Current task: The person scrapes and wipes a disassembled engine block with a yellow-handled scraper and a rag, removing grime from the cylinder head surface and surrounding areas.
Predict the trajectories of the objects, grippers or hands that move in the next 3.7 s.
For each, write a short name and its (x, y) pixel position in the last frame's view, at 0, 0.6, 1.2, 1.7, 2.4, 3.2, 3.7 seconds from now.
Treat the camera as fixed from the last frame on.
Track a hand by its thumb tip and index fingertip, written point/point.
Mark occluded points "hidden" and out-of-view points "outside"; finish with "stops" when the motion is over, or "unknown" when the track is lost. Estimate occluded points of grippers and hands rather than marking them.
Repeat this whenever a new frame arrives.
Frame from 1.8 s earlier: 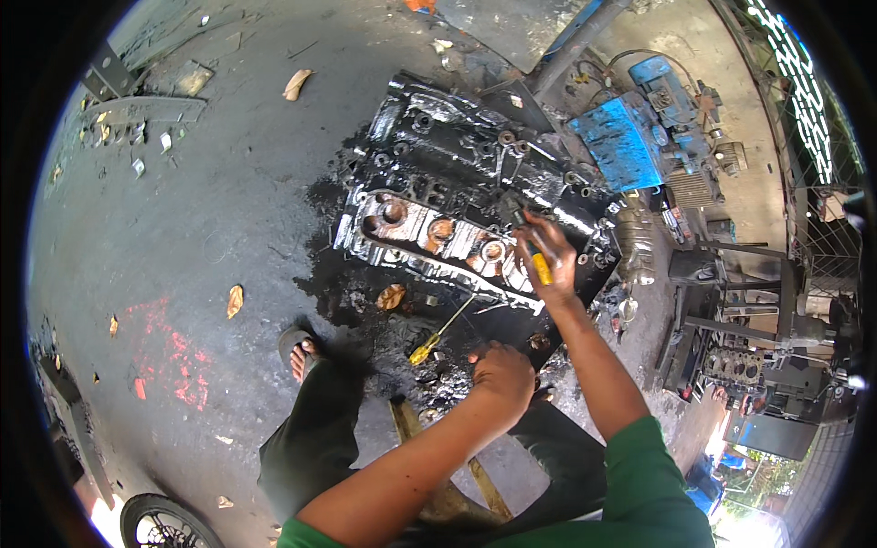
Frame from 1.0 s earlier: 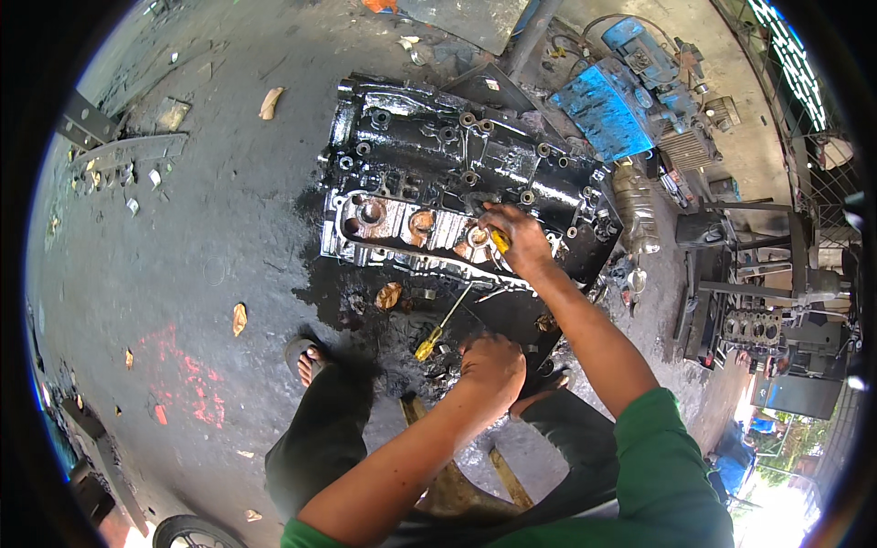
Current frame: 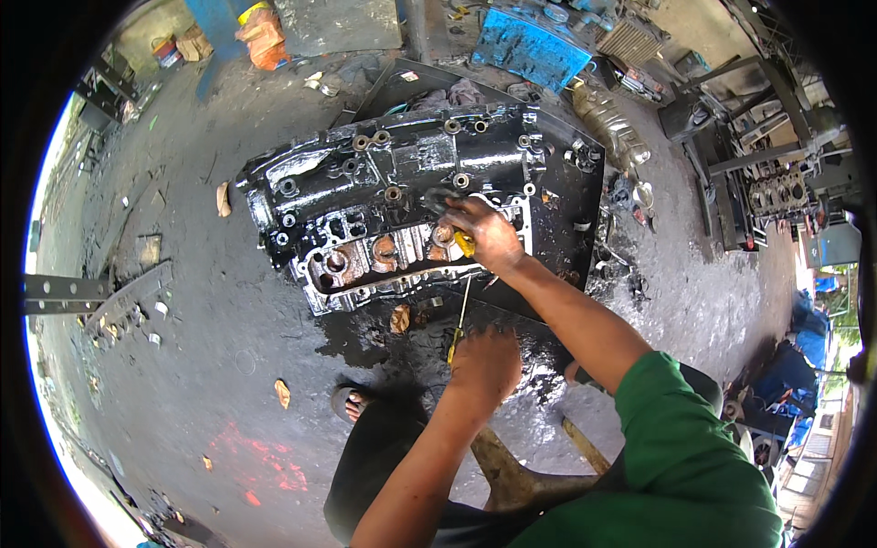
yellow-handled cleaning brush: (451, 225) (475, 218) (490, 214) (509, 231) (555, 293) (365, 247) (326, 253)
left hand: (513, 356)/(498, 339) (520, 358)/(505, 342) (523, 355)/(508, 333) (518, 353)/(504, 332) (488, 380)/(473, 366) (498, 360)/(494, 346) (491, 353)/(485, 336)
right hand: (468, 233)/(442, 218) (471, 223)/(463, 213) (475, 213)/(475, 209) (519, 241)/(511, 232) (543, 297)/(550, 301) (362, 262)/(352, 250) (312, 251)/(314, 245)

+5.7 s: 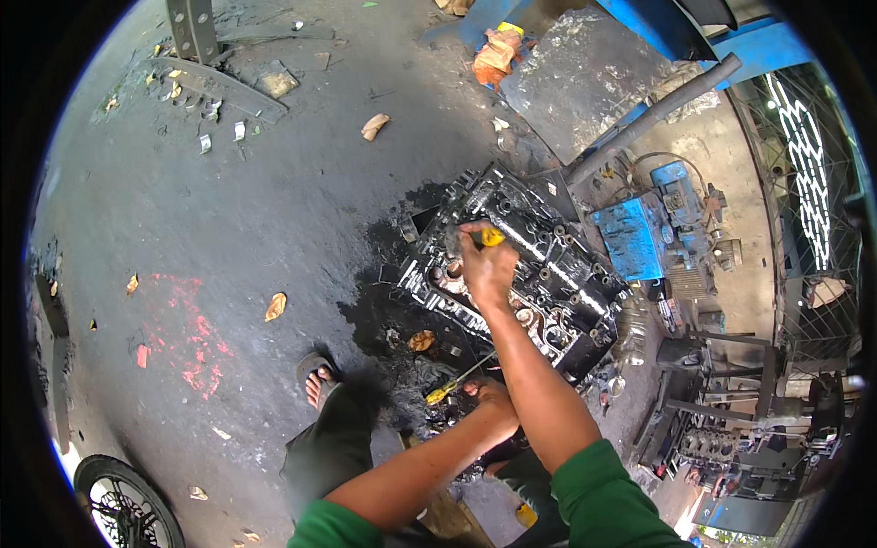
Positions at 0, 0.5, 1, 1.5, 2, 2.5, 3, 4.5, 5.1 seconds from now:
yellow-handled cleaning brush: (476, 238) (485, 249) (467, 246) (446, 249) (443, 270) (441, 260) (442, 266) (461, 263) (478, 261)
left hand: (490, 432)/(493, 414) (538, 420)/(541, 392) (521, 432)/(524, 406) (496, 437)/(500, 412) (477, 442)/(481, 417) (470, 440)/(475, 417) (465, 441)/(470, 419) (457, 428)/(461, 406) (456, 432)/(463, 410)
right hand: (469, 232)/(472, 227) (470, 234)/(473, 232) (458, 245)/(460, 238) (443, 257)/(442, 244) (441, 263)/(442, 258) (438, 256)/(440, 253) (435, 260)/(438, 257) (452, 246)/(457, 245) (460, 236)/(471, 235)

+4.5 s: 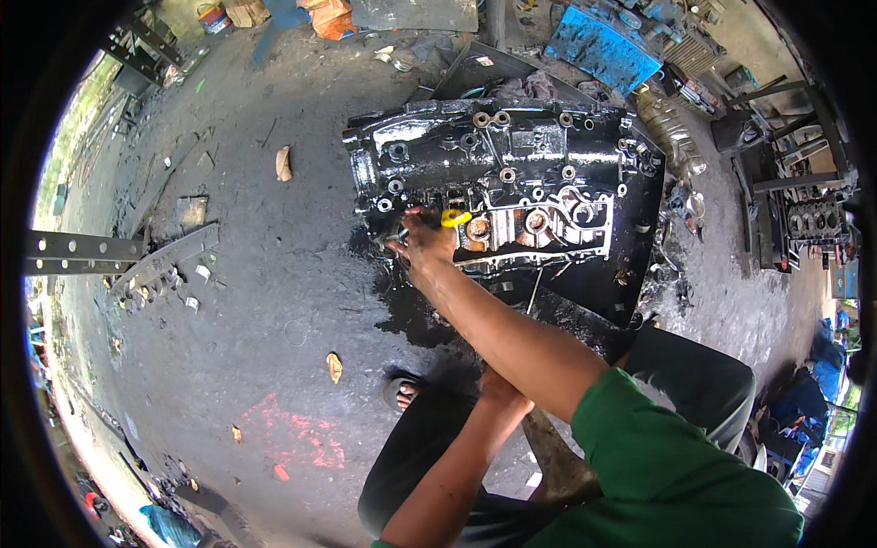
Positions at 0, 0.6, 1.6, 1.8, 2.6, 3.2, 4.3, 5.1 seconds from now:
yellow-handled cleaning brush: (426, 226) (437, 214) (445, 221) (435, 227) (422, 236) (430, 233) (426, 235) (406, 236)
left hand: (538, 378)/(533, 351) (539, 383)/(537, 354) (567, 372)/(559, 344) (574, 372)/(562, 347) (560, 369)/(557, 354) (571, 343)/(561, 328) (575, 348)/(566, 329) (600, 352)/(590, 315)
right hand: (404, 218)/(409, 213) (401, 206)/(408, 198) (422, 219)/(419, 210) (417, 221)/(412, 218) (428, 220)/(425, 219) (436, 227)/(429, 236) (418, 216)/(419, 227) (410, 247)/(424, 232)

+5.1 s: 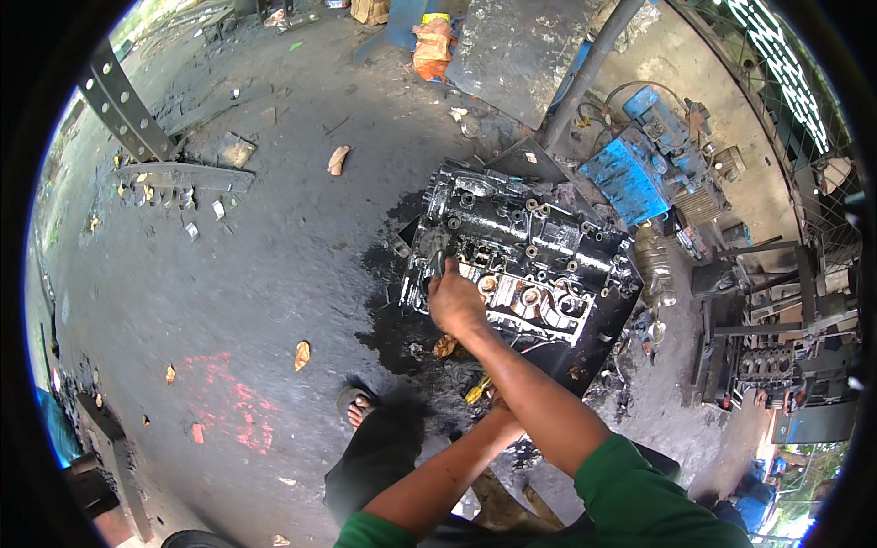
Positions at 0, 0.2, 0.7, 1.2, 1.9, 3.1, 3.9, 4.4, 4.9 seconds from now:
yellow-handled cleaning brush: (438, 264) (447, 252) (459, 246) (485, 212) (489, 212) (474, 218) (520, 261) (508, 251) (510, 275)
left hand: (553, 410)/(552, 380) (543, 411)/(538, 392) (532, 400)/(532, 384) (538, 398)/(535, 388) (542, 398)/(535, 391) (558, 401)/(553, 391) (555, 396)/(549, 384) (557, 402)/(552, 384) (533, 411)/(527, 396)
right hand: (441, 273)/(451, 268) (441, 263)/(451, 261) (460, 243)/(474, 269) (486, 218)/(500, 231) (504, 222)/(478, 208) (492, 237)/(473, 213) (512, 264)/(517, 258) (509, 259)/(523, 262) (512, 289)/(523, 287)

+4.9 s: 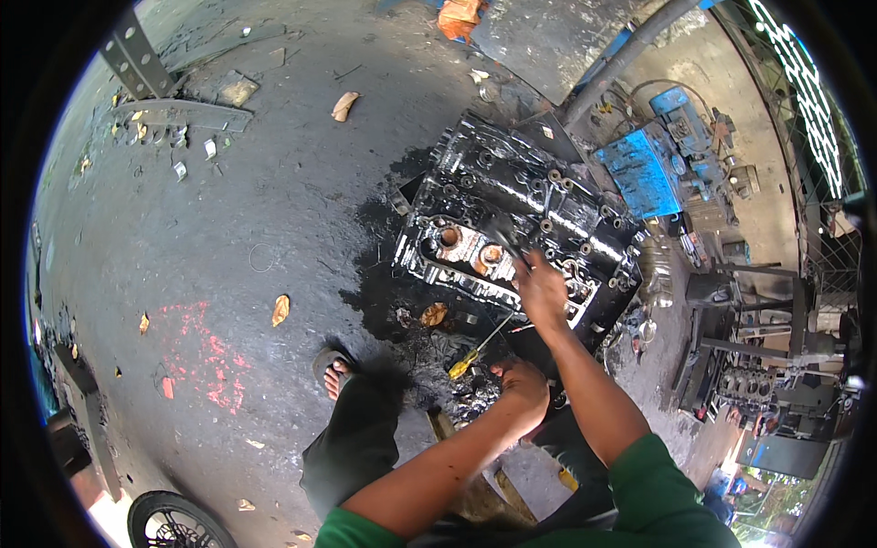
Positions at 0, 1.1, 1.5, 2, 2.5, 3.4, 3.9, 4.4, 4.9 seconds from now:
yellow-handled cleaning brush: (517, 248) (505, 259) (518, 254) (535, 331) (519, 350) (412, 267) (441, 298) (426, 300) (427, 299)
left hand: (523, 397)/(518, 381) (503, 408)/(509, 389) (511, 407)/(514, 391) (506, 406)/(506, 391) (500, 406)/(497, 393) (542, 304)/(533, 287) (558, 322)/(551, 304) (567, 335)/(559, 318) (566, 335)/(557, 319)
right hand: (516, 264)/(528, 263) (512, 284)/(506, 261) (522, 261)/(522, 254) (539, 351)/(544, 342) (514, 355)/(516, 356) (411, 273)/(411, 287) (439, 294)/(438, 306) (429, 290)/(412, 304) (429, 293)/(426, 301)

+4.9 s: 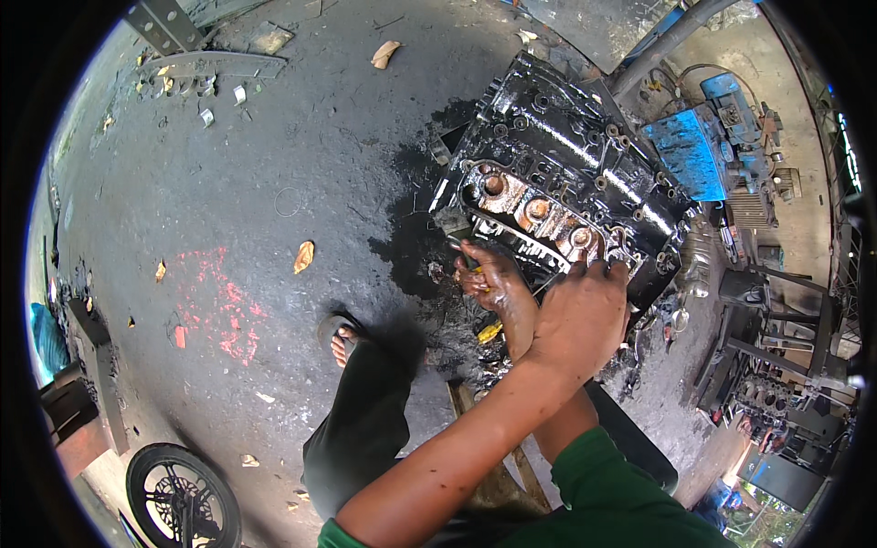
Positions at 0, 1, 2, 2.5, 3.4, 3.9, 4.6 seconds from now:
yellow-handled cleaning brush: (465, 251) (444, 236) (514, 287) (504, 266) (499, 241) (505, 246) (484, 252)
left hand: (618, 301)/(610, 282) (626, 296)/(616, 275) (612, 298)/(614, 274) (614, 319)/(609, 301) (617, 294)/(611, 262) (624, 276)/(616, 249) (622, 294)/(617, 267)
right hand: (467, 245)/(463, 253) (456, 211)/(435, 218) (514, 260)/(506, 278) (504, 245)/(498, 264) (501, 247)/(517, 254) (509, 236)/(520, 235) (487, 239)/(476, 244)

